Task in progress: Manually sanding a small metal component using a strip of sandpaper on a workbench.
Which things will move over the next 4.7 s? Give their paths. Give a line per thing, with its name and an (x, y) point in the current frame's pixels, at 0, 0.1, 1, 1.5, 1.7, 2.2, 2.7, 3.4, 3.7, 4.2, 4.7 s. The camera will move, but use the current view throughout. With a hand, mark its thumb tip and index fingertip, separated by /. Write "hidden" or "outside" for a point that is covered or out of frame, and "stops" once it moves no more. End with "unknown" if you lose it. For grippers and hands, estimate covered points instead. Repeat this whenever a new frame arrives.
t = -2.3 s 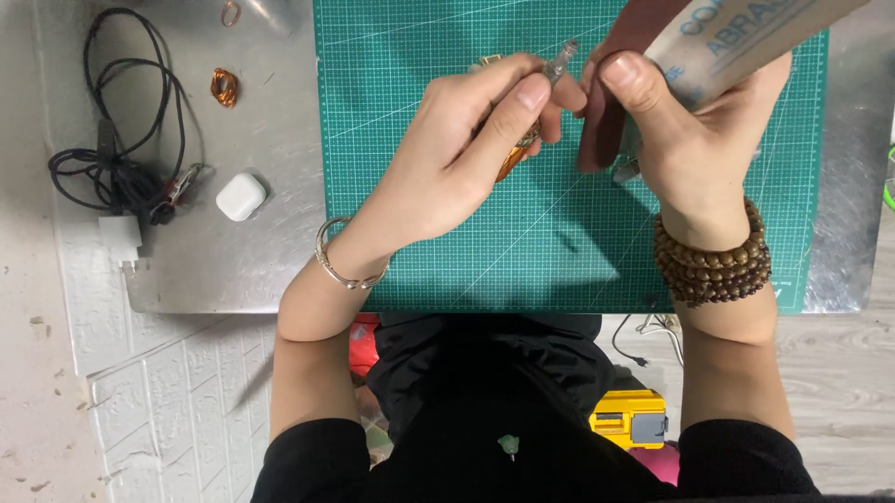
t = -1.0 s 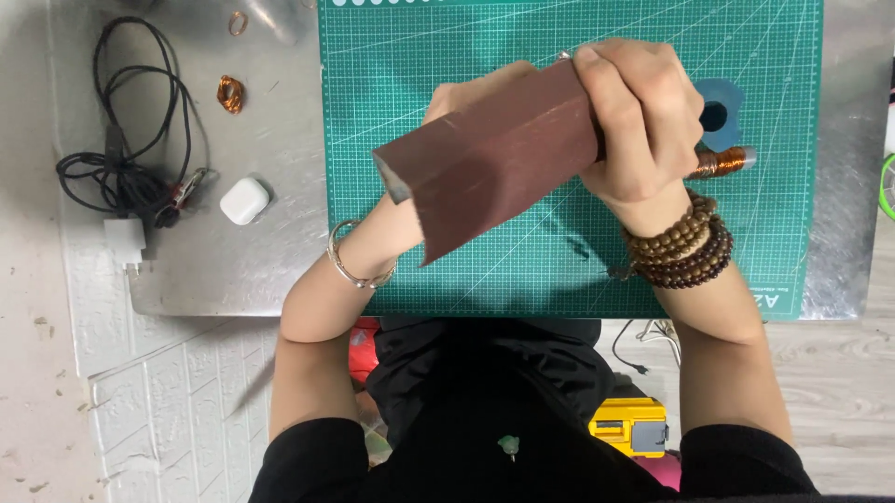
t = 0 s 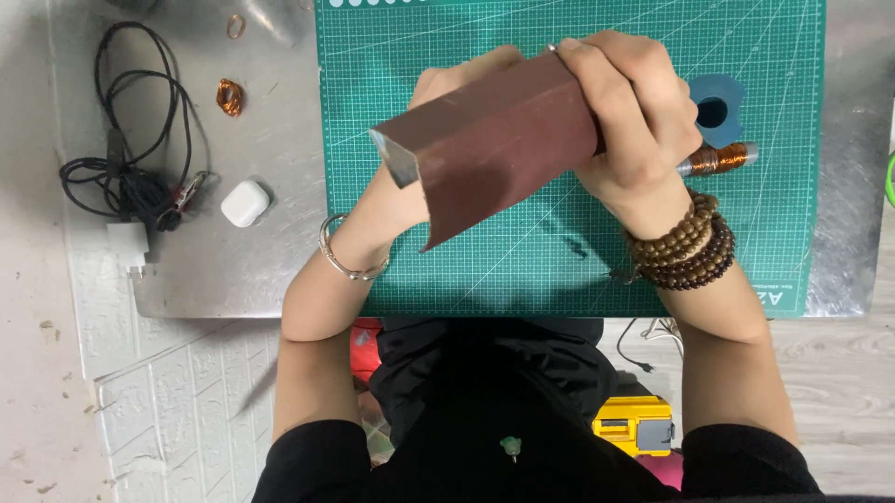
folded maroon sandpaper sheet: (498, 140) (501, 143) (517, 46) (655, 41) (656, 46) (622, 45) (472, 119) (481, 138) (462, 79) (655, 41) (648, 48)
copper-wound metal rotor shaft: (550, 52) (550, 51) (523, 79) (504, 99) (507, 100) (502, 102) (531, 78) (562, 53) (539, 65) (489, 91) (485, 96)
left hand: (531, 110)/(506, 121) (532, 109)/(507, 120) (512, 79)/(497, 117) (511, 53)/(536, 90) (517, 64)/(539, 99) (530, 86)/(538, 102) (519, 97)/(517, 109) (510, 104)/(510, 131) (494, 105)/(504, 138) (517, 70)/(530, 68) (515, 79)/(512, 101)
right hand: (575, 61)/(563, 47) (575, 60)/(564, 47) (598, 73)/(568, 51) (603, 38)/(589, 77) (588, 49)/(584, 84) (584, 61)/(589, 80) (586, 66)/(597, 42) (592, 64)/(588, 47) (594, 68)/(583, 42) (610, 34)/(584, 63) (580, 70)/(562, 76)

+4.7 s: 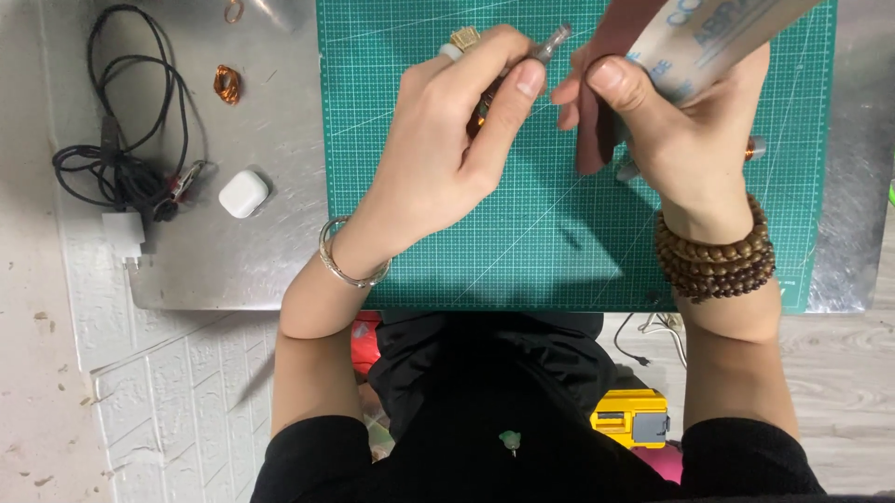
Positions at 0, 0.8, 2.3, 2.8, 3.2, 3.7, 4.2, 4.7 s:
folded maroon sandpaper sheet: (671, 45) (503, 151) (674, 44) (713, 64) (549, 191) (598, 234) (490, 146) (478, 81)
copper-wound metal rotor shaft: (502, 92) (570, 48) (510, 91) (526, 105) (572, 81) (538, 172) (579, 56) hidden
left hand: (535, 75)/(528, 97) (548, 120)/(541, 93) (550, 79)/(557, 87) (548, 93)/(569, 118) (554, 93)/(567, 127) (572, 130)/(563, 182) (542, 121)/(551, 79) (522, 111)/(525, 95)
right hand: (601, 66)/(580, 72) (603, 60)/(595, 34) (626, 36)/(598, 70) (616, 68)/(611, 84) (624, 69)/(611, 45) (632, 97)/(621, 77) (593, 82)/(607, 49) (609, 69)/(600, 39)

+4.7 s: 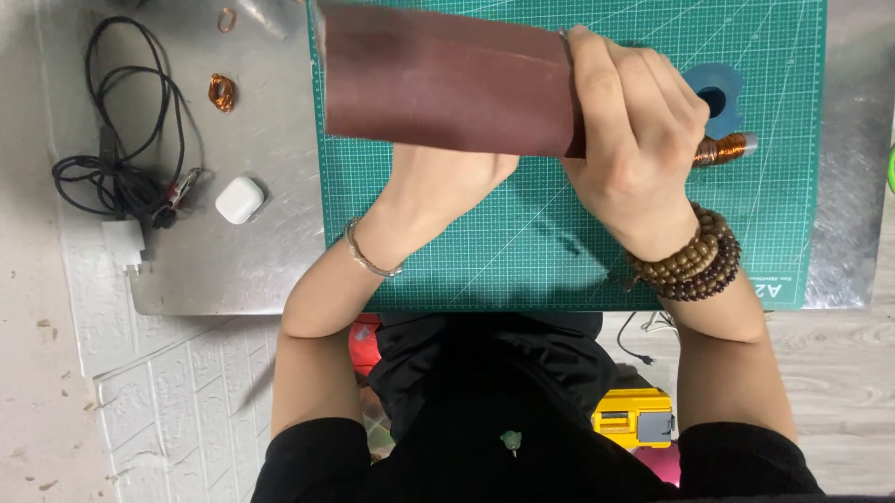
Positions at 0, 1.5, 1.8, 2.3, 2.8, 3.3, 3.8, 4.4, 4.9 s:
folded maroon sandpaper sheet: (459, 81) (596, 87) (494, 146) (471, 200) (475, 200) (470, 200) (465, 193) (493, 184) (658, 42)
copper-wound metal rotor shaft: hidden (500, 116) (539, 57) (549, 89) (538, 91) (541, 90) (526, 89) (465, 116) (474, 116)
left hand: (508, 110)/(510, 94) (525, 109)/(540, 96) (530, 122)/(548, 89) (535, 113)/(547, 105) (529, 108)/(530, 132) (531, 119)/(532, 126) (513, 109)/(512, 124) (513, 100)/(500, 134) (492, 105)/(535, 121)
right hand: (588, 65)/(578, 35) (628, 72)/(602, 72) (579, 91)/(576, 63) (583, 99)/(568, 80) (585, 99)/(565, 81) (584, 101)/(562, 90) (566, 93)/(555, 83) (574, 83)/(560, 65) (606, 48)/(585, 64)

